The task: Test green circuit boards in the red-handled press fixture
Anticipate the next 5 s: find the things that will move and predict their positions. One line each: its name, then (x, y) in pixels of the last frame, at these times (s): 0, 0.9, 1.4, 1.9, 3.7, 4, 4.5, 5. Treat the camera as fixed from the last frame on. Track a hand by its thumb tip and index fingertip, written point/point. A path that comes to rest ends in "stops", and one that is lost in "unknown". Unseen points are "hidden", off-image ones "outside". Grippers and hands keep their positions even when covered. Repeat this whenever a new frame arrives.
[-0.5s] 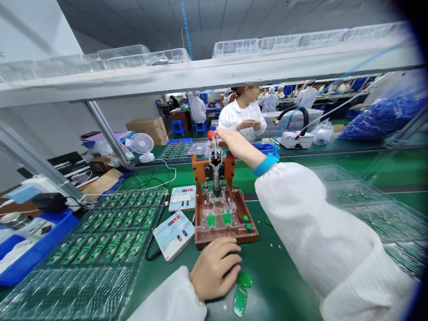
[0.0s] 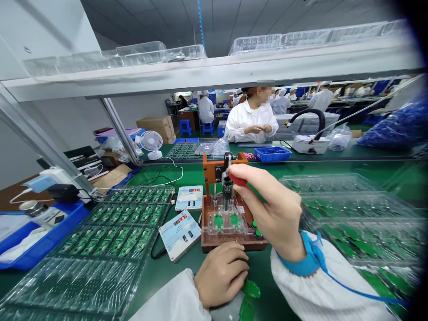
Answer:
red press lever handle: (237, 177) (229, 189) (228, 187) (227, 185) (230, 188) stops
left hand: (246, 270)/(250, 271) (190, 231)/(192, 202) (188, 237)/(192, 203) unknown
right hand: (238, 187)/(230, 173) (234, 209)/(232, 193) (234, 210)/(230, 194) (234, 211)/(230, 192) (231, 206)/(228, 196) stops

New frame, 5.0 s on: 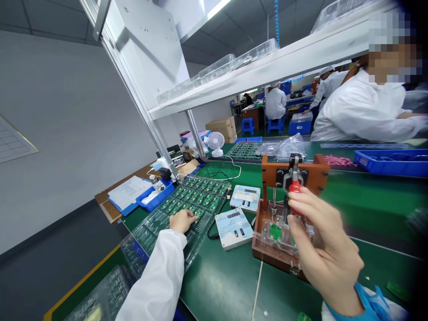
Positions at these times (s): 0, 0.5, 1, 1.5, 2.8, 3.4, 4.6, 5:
bunch of green circuit boards: (193, 218) (194, 217) (193, 215) (186, 214) (231, 234) outside (287, 318) (283, 312)
left hand: (196, 217)/(194, 220) (196, 218)/(194, 218) (197, 218)/(196, 214) (188, 211)/(186, 210) (227, 238)/(230, 233) outside/(284, 309) outside/(295, 309) (278, 284)/(263, 295)
right hand: (292, 217)/(289, 201) (289, 217)/(287, 200) (289, 219)/(291, 201) (287, 219)/(291, 201) (304, 277)/(294, 249) outside/(293, 319) (332, 300)/(311, 272) (297, 215)/(286, 191)

